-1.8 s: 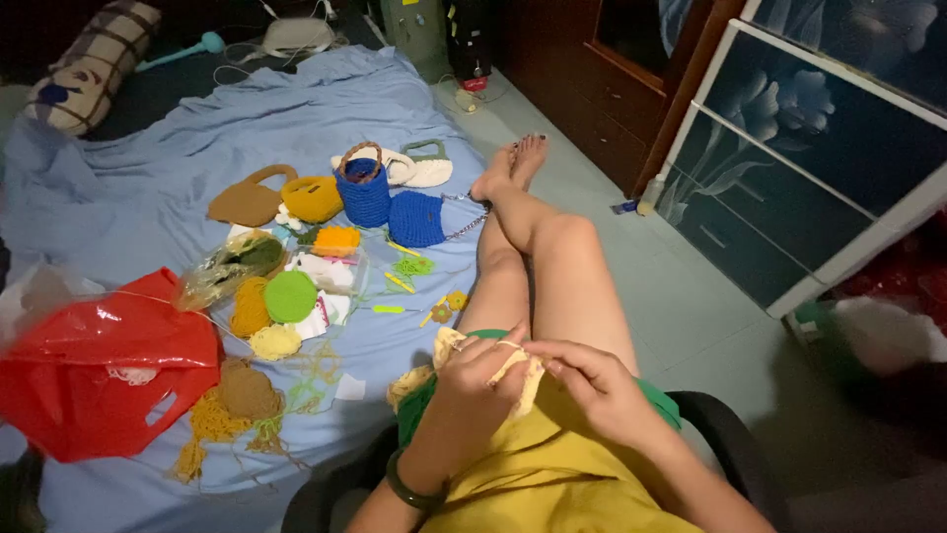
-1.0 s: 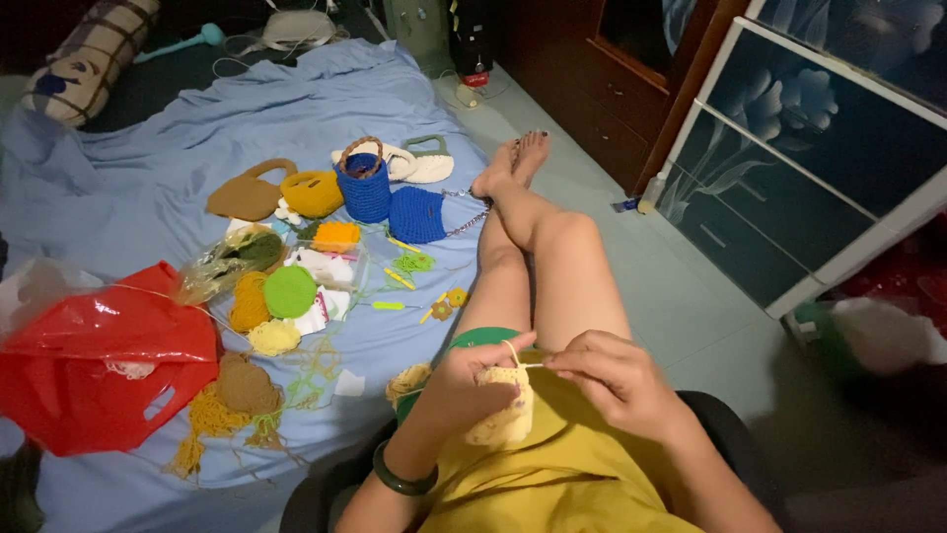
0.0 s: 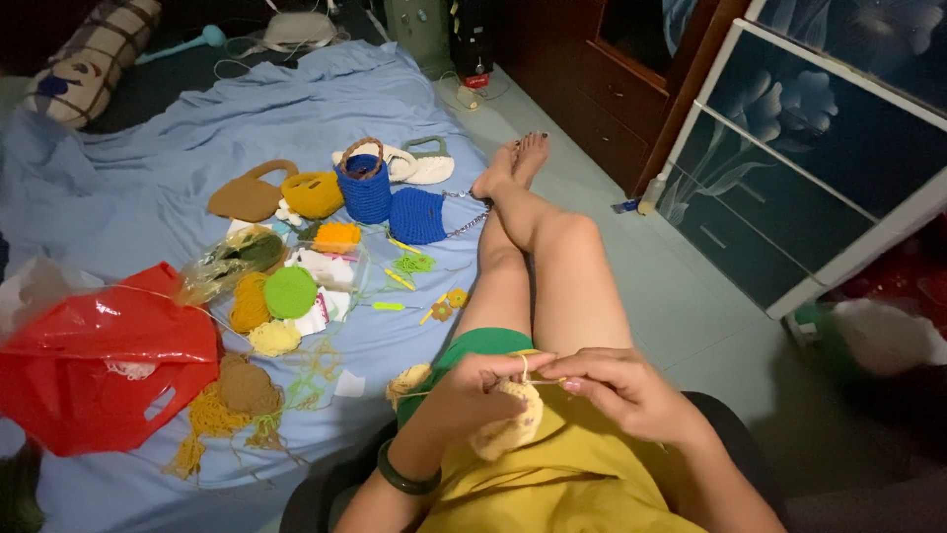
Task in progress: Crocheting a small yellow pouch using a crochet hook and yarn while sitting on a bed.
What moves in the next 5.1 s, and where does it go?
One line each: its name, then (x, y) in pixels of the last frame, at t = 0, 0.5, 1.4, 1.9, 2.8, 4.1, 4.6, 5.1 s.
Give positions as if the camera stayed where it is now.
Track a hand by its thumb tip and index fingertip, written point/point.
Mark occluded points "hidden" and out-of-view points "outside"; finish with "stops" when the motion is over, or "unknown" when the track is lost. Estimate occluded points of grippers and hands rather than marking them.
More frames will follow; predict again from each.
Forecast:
small yellow crocheted pouch: (511, 419) (518, 404) (507, 359) (512, 383) (508, 390) (518, 407) (475, 359) (507, 383)
crochet hook with yellow handle: (558, 381) (545, 365) (540, 352) (551, 367) (538, 355) (540, 374) (533, 347) (561, 355)
left hand: (530, 397)/(552, 357) (532, 380)/(530, 385) (522, 358)/(530, 365) (506, 365)/(489, 383) (507, 368)/(485, 377) (530, 383)/(536, 379) (511, 359)/(525, 325) (499, 358)/(499, 361)
right hand: (570, 383)/(543, 371) (587, 368)/(541, 361) (547, 355)/(543, 351) (570, 370)/(543, 360) (551, 365)/(534, 356) (587, 381)/(539, 373) (567, 371)/(525, 351) (587, 372)/(523, 348)

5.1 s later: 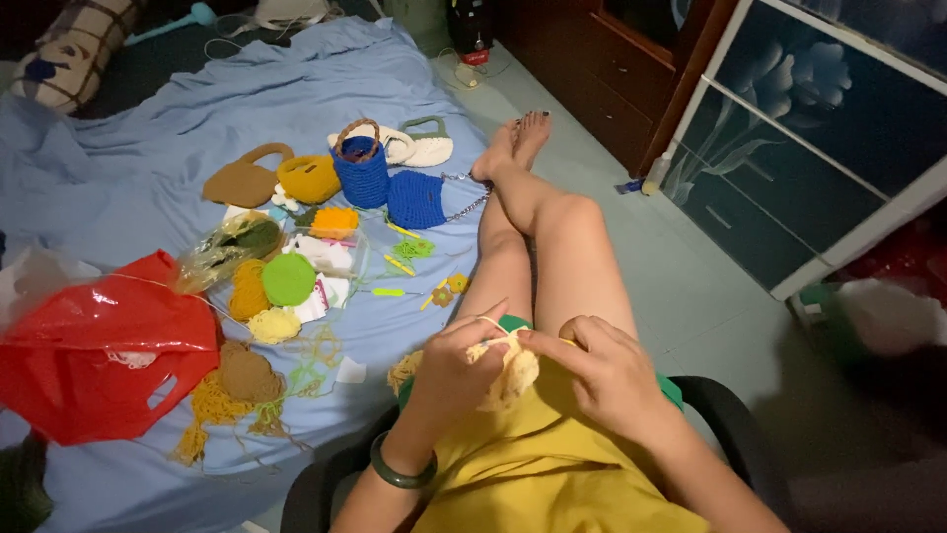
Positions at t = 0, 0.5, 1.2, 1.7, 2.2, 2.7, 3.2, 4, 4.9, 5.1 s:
small yellow crocheted pouch: (509, 372) (497, 356) (506, 405) (520, 408) (517, 401) (476, 351) (510, 370) (502, 361) (515, 420) (516, 420)
crochet hook with yellow handle: (564, 342) (538, 343) (545, 361) (537, 366) (533, 369) (532, 338) (541, 346) (540, 346) (555, 376) (561, 379)
left hand: (500, 346)/(501, 349) (520, 345)/(528, 307) (512, 385)/(529, 359) (524, 385)/(524, 383) (516, 368)/(505, 387) (512, 345)/(524, 306) (512, 345)/(502, 295) (517, 348)/(526, 306) (523, 398)/(550, 352) (504, 398)/(555, 354)
right hand: (591, 359)/(525, 335) (547, 349)/(525, 326) (573, 355)/(550, 363) (566, 372)/(531, 366) (599, 370)/(535, 367) (587, 365)/(526, 342) (548, 351)/(530, 335) (549, 350)/(524, 334) (579, 373)/(561, 376) (576, 376)/(558, 373)

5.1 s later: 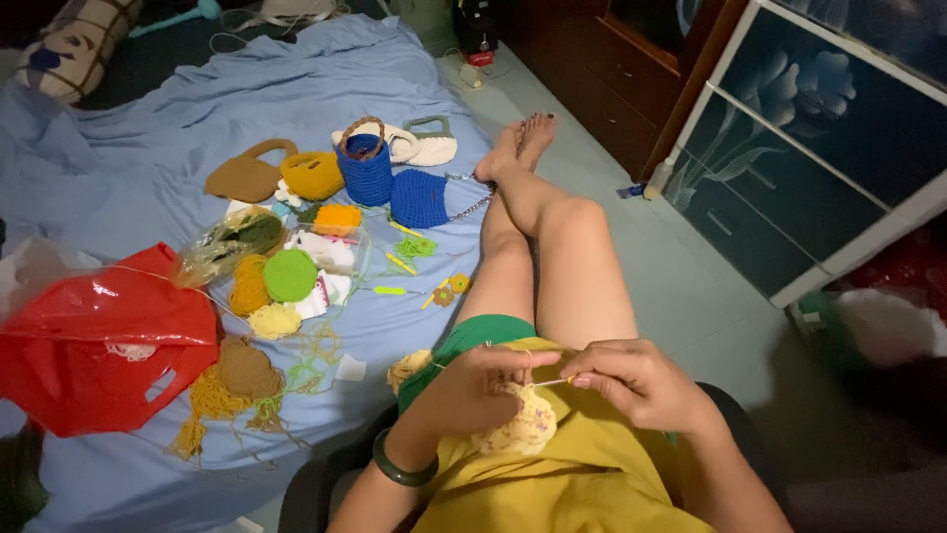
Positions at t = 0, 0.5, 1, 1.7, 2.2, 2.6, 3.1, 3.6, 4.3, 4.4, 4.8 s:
small yellow crocheted pouch: (518, 420) (533, 410) (529, 402) (544, 404) (536, 395) (534, 398) (552, 382) (537, 333) (563, 279) (558, 280) (546, 298)
crochet hook with yellow handle: (564, 381) (566, 374) (564, 369) (572, 357) (571, 364) (570, 370) (616, 341) (607, 313) (630, 272) stops
left hand: (506, 399)/(558, 356) (546, 384)/(552, 341) (518, 328)/(532, 317) (543, 380)/(553, 367) (524, 337)/(544, 348) (513, 336)/(522, 337) (508, 396)/(490, 372) (511, 339)/(490, 295) (518, 262)/(515, 265) (513, 260)/(508, 268) (492, 288)/(467, 281)
right hand: (579, 378)/(560, 375) (551, 382)/(553, 383) (552, 388)/(538, 382) (564, 365)/(554, 354) (553, 379)/(544, 364) (551, 387)/(539, 386) (596, 354)/(595, 359) (586, 327)/(598, 317) (607, 283)/(615, 248) (606, 287)/(609, 247) (613, 297)/(607, 243)

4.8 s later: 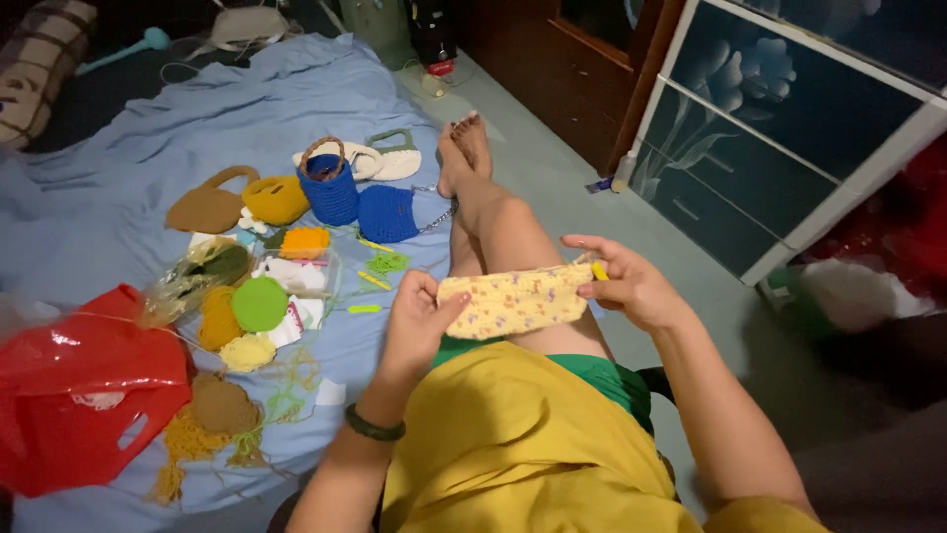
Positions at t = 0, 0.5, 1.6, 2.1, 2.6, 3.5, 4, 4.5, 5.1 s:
small yellow crocheted pouch: (515, 301) (507, 306) (461, 381) (460, 347) (459, 349) (500, 332) (515, 341) (522, 353) (492, 338)
crochet hook with yellow handle: (598, 269) (592, 264) (569, 362) (549, 330) (543, 355) (579, 305) (594, 302) (601, 309) (581, 307)
left hand: (462, 296)/(436, 291) (432, 305)/(451, 285) (384, 341)/(388, 294) (394, 299)/(398, 260) (397, 295)/(403, 262) (425, 310)/(434, 274) (440, 348)/(460, 322) (471, 380)/(469, 373) (457, 333)/(443, 306)
right hand: (580, 293)/(569, 240) (583, 281)/(598, 242) (544, 388)/(553, 381) (531, 345)/(540, 360) (509, 386)/(526, 390) (553, 329)/(558, 320) (570, 327)/(553, 279) (585, 331)/(557, 293) (548, 329)/(547, 323)

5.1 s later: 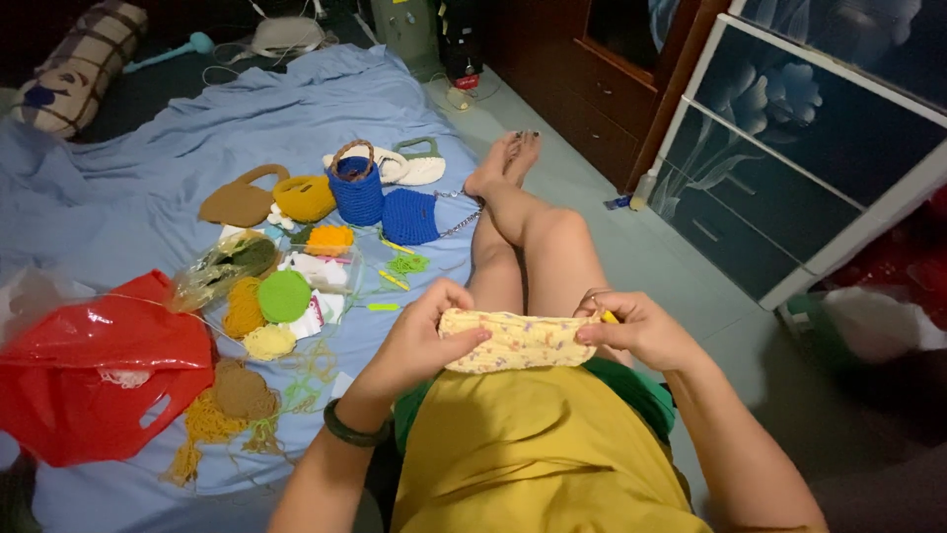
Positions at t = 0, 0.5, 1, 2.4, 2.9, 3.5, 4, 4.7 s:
small yellow crocheted pouch: (518, 341) (524, 337) (527, 333) (777, 244) (528, 340) (536, 388) (537, 384) (521, 360)
crochet hook with yellow handle: (607, 315) (609, 312) (608, 309) hidden (610, 312) (569, 351) (569, 349) (557, 330)
pale yellow speckled yarn ball: (402, 383) (402, 383) (402, 383) (320, 269) stops
left hand: (485, 333)/(472, 306) (476, 327)/(473, 316) (470, 315)/(461, 313) (204, 79)/(205, 72) (426, 277)/(430, 255) (531, 361)/(547, 336) (513, 354)/(522, 343) (522, 349)/(523, 316)
right hand: (573, 335)/(572, 329) (574, 332)/(575, 326) (576, 326)/(573, 318) (833, 276)/(828, 254) (583, 329)/(582, 312) (544, 371)/(547, 367) (544, 368)/(542, 359) (538, 334)/(532, 323)

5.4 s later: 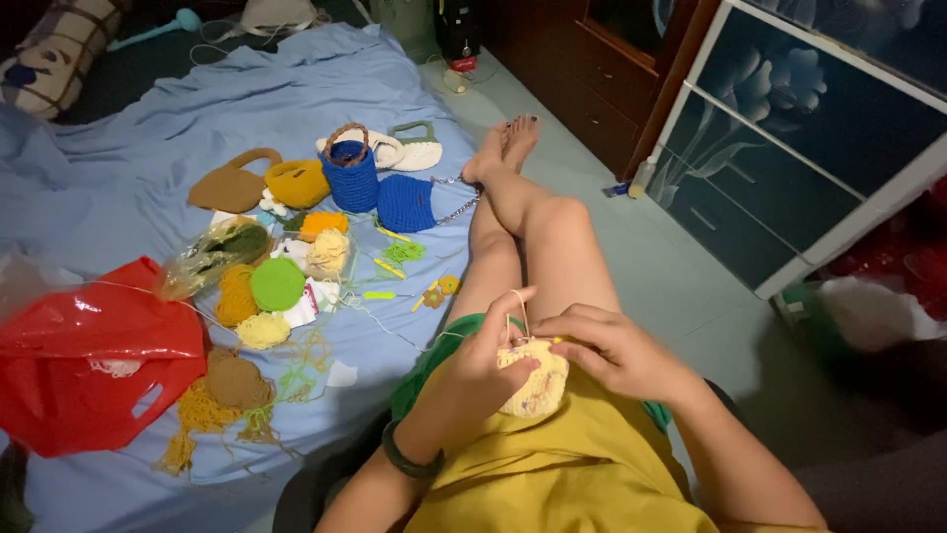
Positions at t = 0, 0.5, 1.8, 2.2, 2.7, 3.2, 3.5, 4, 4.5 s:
small yellow crocheted pouch: (531, 379) (523, 380) (516, 370) (492, 352) (518, 390) (509, 410) (516, 404) (511, 389) (494, 362)
crochet hook with yellow handle: (550, 339) (539, 343) (533, 334) (542, 334) (551, 342) (565, 363) (559, 359) (535, 352) (531, 339)
left hand: (526, 363)/(533, 295) (512, 360)/(525, 298) (526, 347)/(513, 299) (531, 341)/(528, 301) (530, 373)/(527, 310) (522, 393)/(543, 342) (525, 384)/(543, 331) (527, 366)/(529, 348) (508, 346)/(530, 320)
right hand: (559, 348)/(533, 332) (588, 348)/(532, 346) (583, 347)/(539, 334) (549, 340)/(537, 323) (563, 345)/(556, 343) (576, 354)/(566, 363) (567, 357)/(539, 352) (581, 350)/(532, 351) (589, 354)/(530, 342)

